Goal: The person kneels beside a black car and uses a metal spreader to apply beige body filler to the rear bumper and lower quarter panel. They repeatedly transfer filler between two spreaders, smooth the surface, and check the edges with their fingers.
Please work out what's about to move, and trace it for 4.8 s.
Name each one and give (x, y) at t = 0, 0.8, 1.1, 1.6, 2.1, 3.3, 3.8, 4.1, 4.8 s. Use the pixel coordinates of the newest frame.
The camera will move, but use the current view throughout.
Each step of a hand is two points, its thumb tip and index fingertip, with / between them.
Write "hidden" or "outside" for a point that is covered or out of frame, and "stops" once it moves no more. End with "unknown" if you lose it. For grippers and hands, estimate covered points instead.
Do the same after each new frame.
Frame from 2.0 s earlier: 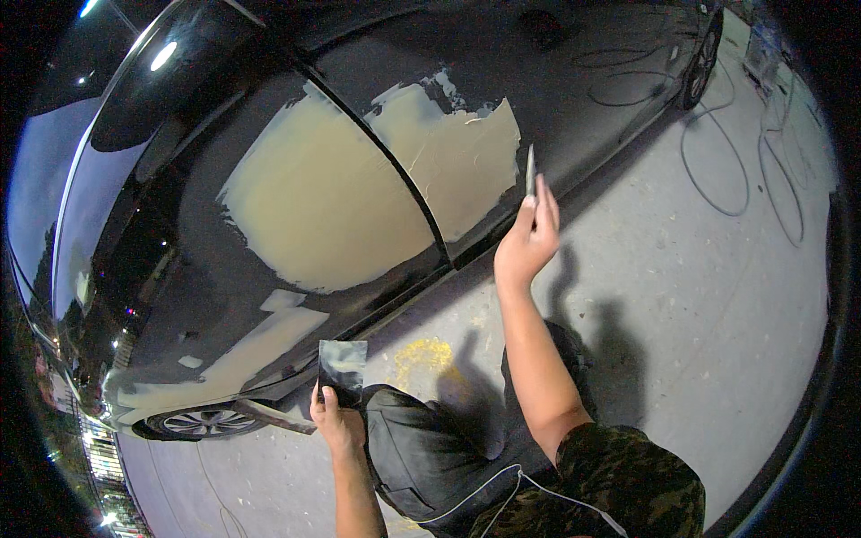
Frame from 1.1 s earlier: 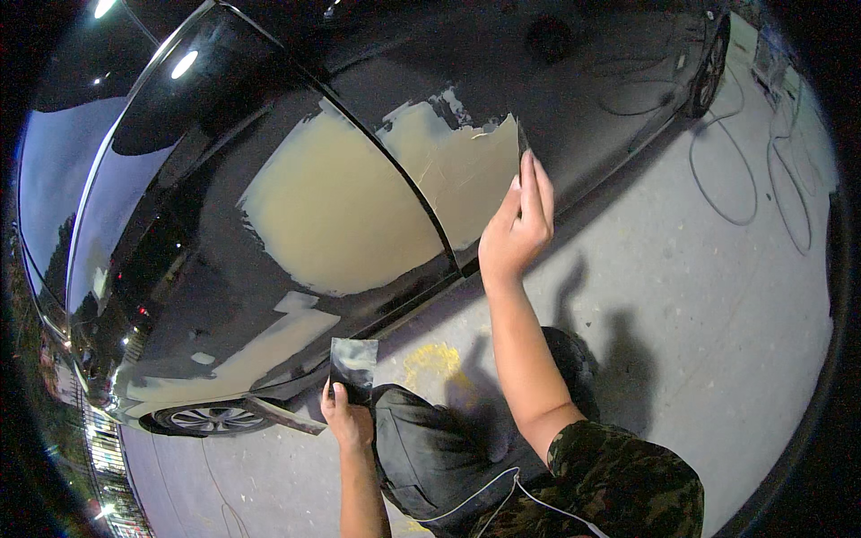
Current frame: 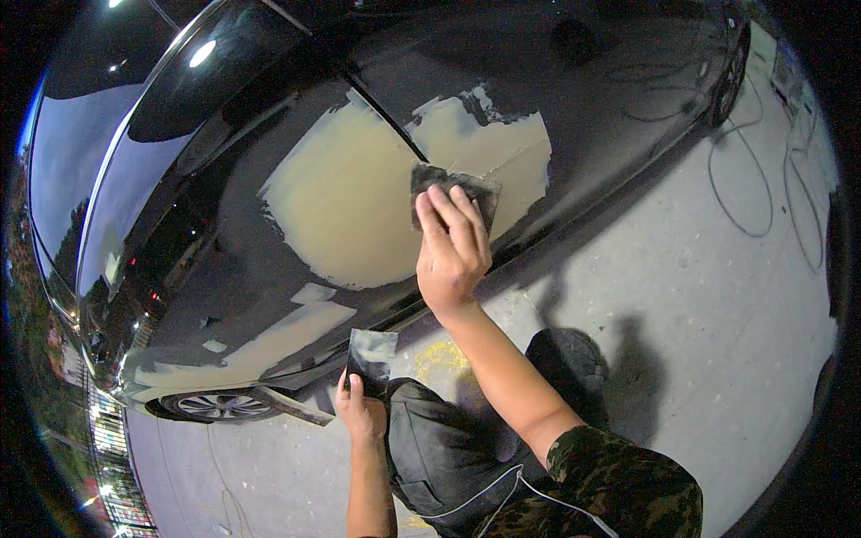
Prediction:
small shiny metal spreader: (370, 359) (370, 362) (371, 362) (390, 358) (445, 336) (553, 399) (541, 347) (546, 323) (612, 398)
wide dark metal spreader: (453, 199) (522, 193) (542, 132) (460, 255) (462, 327) (549, 342) (607, 333) (596, 340) (619, 420)
left hand: (354, 374)/(356, 361) (353, 375)/(355, 361) (353, 376)/(356, 361) (364, 375)/(368, 359) (411, 356)/(417, 335) (530, 396)/(536, 389) (527, 362)/(521, 366) (545, 346)/(537, 352) (294, 375)/(309, 375)
right hand: (428, 216)/(420, 196) (506, 219)/(502, 199) (536, 165)/(538, 140) (475, 282)/(469, 253) (493, 341)/(473, 321) (550, 315)/(539, 315) (619, 317)/(604, 308) (612, 332)/(602, 318) (629, 411)/(627, 408)

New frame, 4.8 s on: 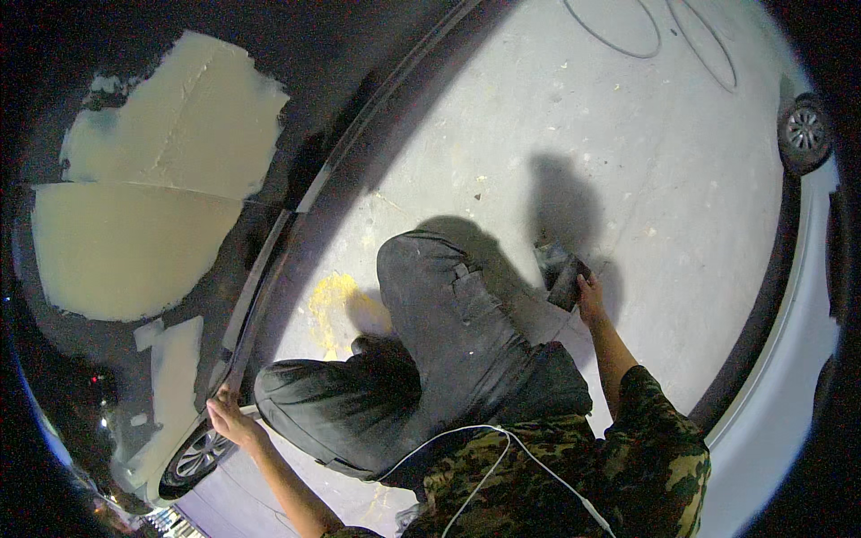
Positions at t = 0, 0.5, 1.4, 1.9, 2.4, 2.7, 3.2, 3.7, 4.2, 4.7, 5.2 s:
small shiny metal spreader: (552, 262) (496, 199) (493, 199) (491, 200) (490, 183) stops
wide dark metal spreader: (569, 284) (518, 213) (514, 212) (510, 211) (507, 198) stops
long dark flexible skimming blade: (242, 410) (238, 410) (241, 394) (286, 458) (205, 359) (173, 205) (208, 39) (222, 17) (183, 73) (144, 134) (132, 179)
left hand: (210, 400)/(224, 389) (298, 439)/(304, 443) (247, 394)/(239, 403) (297, 462)/(301, 465) (245, 368)/(238, 344) (226, 227)/(229, 190) (209, 66)/(223, 28) (216, 38)/(236, 5) (189, 88)/(201, 48) (153, 160)/(175, 109) (144, 213)/(157, 160)
right hand: (577, 271)/(573, 268) (521, 204)/(524, 202) (592, 187)/(596, 192) (505, 181)/(507, 184) (316, 302)/(282, 285) (349, 196)/(325, 167) (295, 121)/(296, 84) (300, 104)/(304, 69) (281, 145)/(285, 104) (260, 196)/(259, 145) (253, 229)/(243, 179)

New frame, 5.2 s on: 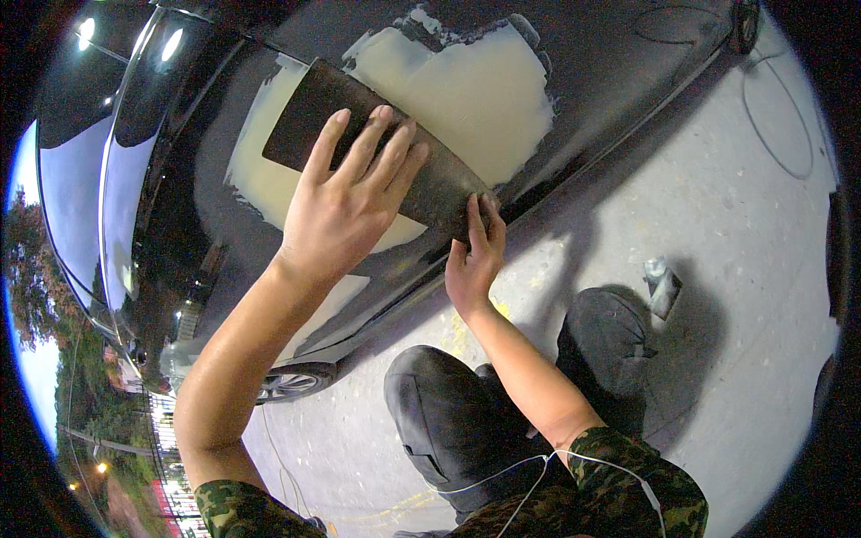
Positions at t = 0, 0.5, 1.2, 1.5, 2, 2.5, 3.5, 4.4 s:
long dark flexible skimming blade: (381, 151) (397, 145) (470, 43) (426, 77) (382, 134) (363, 168) (471, 44) (391, 123)
left hand: (385, 186)/(417, 147) (409, 199)/(439, 152) (498, 76)/(516, 45) (458, 115)/(484, 78) (409, 178)/(432, 132) (375, 209)/(409, 171) (494, 77)/(520, 52) (412, 173)/(439, 134)
right hand: (458, 241)/(472, 196) (486, 238)/(496, 193) (530, 155)/(545, 117) (507, 185)/(522, 139) (471, 219)/(482, 178) (447, 243)/(456, 199) (527, 155)/(544, 115) (471, 218)/(485, 174)

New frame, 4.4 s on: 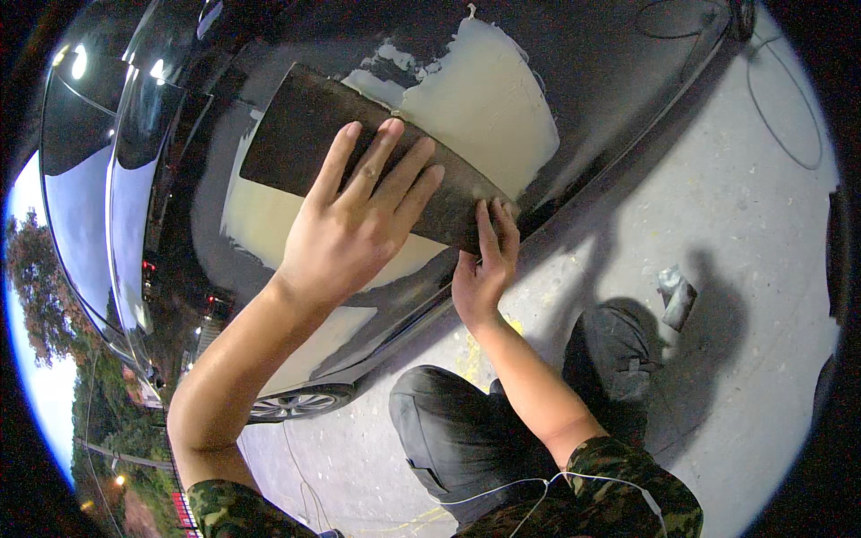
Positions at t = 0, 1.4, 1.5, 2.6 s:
long dark flexible skimming blade: (379, 159) (452, 56) (449, 57) (365, 179)
left hand: (400, 214)/(425, 172) (484, 90)/(506, 62) (481, 92)/(504, 63) (372, 225)/(412, 184)
right hand: (471, 245)/(481, 202) (526, 171)/(541, 126) (524, 172)/(540, 127) (460, 252)/(463, 209)

